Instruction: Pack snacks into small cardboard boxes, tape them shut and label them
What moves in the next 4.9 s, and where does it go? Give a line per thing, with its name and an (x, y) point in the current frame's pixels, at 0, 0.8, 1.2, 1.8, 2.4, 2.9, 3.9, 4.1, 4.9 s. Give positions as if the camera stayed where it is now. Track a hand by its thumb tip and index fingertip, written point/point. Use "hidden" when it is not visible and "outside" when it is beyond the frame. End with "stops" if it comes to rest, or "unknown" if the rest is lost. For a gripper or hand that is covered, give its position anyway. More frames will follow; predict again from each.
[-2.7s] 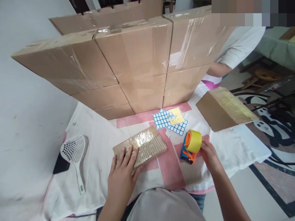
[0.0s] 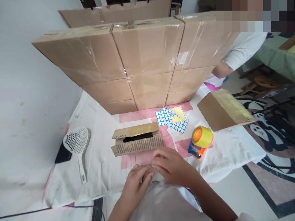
blue-bordered label sheet: (163, 117) (163, 117) (163, 117) (163, 117) (166, 118) (173, 118) (162, 118) stops
strip of clear tape: (154, 172) (137, 135) (144, 138) stops
small white sticker label: hidden hidden hidden hidden hidden hidden (169, 143) (171, 134) (163, 138)
left hand: (153, 172)/(156, 170) (133, 150)/(140, 136) (134, 152)/(145, 144) (133, 150)/(144, 142) (161, 122)/(162, 117) (180, 117)/(174, 125) (177, 113)/(168, 110) (150, 107)/(142, 107) (115, 131)/(116, 137)
right hand: (153, 164)/(153, 170) (145, 131)/(148, 132) (159, 117)/(158, 109) (170, 112)/(172, 110) (174, 110)/(173, 111) (186, 121)/(182, 124) (171, 142)/(172, 144) (171, 135)/(174, 137) (163, 134)/(163, 137)

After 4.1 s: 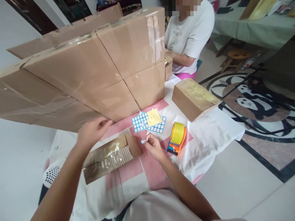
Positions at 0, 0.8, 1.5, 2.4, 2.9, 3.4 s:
small white sticker label: (143, 141) (136, 147) (135, 145) hidden hidden hidden
left hand: (111, 121)/(108, 122) (88, 155)/(92, 160) (87, 154)/(92, 159) (89, 154)/(92, 159) (92, 152)/(95, 158) unknown
right hand: (143, 142)/(148, 142) (135, 144)/(137, 146) (136, 141)/(138, 142) (135, 146)/(137, 147) (136, 167)/(134, 150) unknown

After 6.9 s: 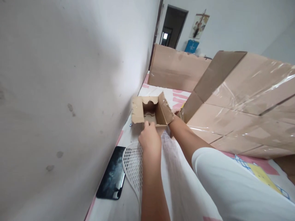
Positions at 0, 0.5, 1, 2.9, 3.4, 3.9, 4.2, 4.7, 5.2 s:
small cardboard box with ragged flaps: (151, 111) (152, 113) (145, 114) outside outside outside outside outside outside
left hand: (152, 131)/(155, 128) (153, 132)/(156, 129) (158, 132)/(156, 132) outside unknown

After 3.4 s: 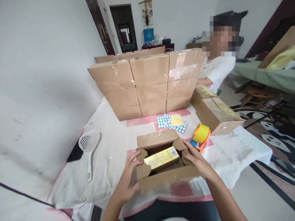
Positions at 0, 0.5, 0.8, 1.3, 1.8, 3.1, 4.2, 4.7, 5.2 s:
orange and blue tape dispenser: (200, 138) (200, 138) (200, 138) (200, 138) (200, 138) hidden (194, 147) stops
small cardboard box with ragged flaps: (164, 163) (163, 155) (163, 154) (163, 155) (157, 148) (152, 142) stops
strip of clear tape: hidden hidden hidden hidden hidden hidden (145, 162) (156, 147) (150, 139)
left hand: (142, 179)/(143, 162) (138, 159)/(136, 146) (138, 157)/(137, 141) (139, 156)/(139, 140) (156, 162)/(157, 146) (192, 186)/(193, 199) (146, 161)/(136, 146) (143, 162)/(133, 148) (161, 157)/(159, 143)
right hand: (182, 153)/(178, 138) (182, 147)/(183, 131) (185, 142)/(185, 125) (175, 137)/(171, 130) (205, 139)/(212, 134) unknown

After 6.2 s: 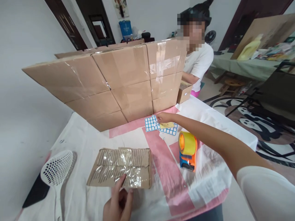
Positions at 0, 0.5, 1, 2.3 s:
blue-bordered label sheet: (152, 123) (155, 121) (159, 119) (172, 120)
small cardboard box with ragged flaps: (122, 168) (126, 171) stops
left hand: (129, 192)/(122, 178) (150, 122)/(151, 123) (160, 128)/(157, 121) (161, 117)/(158, 123)
right hand: (159, 122)/(159, 122) (161, 124)/(160, 122) (159, 118)/(159, 116) (173, 128)/(170, 125)

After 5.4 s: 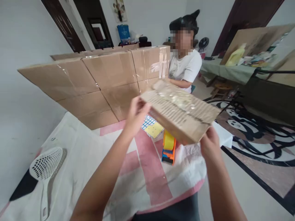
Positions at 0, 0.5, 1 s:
small cardboard box with ragged flaps: (181, 110) (182, 103) (182, 103)
left hand: (149, 105)/(145, 98) (168, 115)/(168, 110) (55, 174)/(50, 174)
right hand: (196, 128)/(197, 122) (192, 116)/(194, 117) (159, 115)/(163, 118)

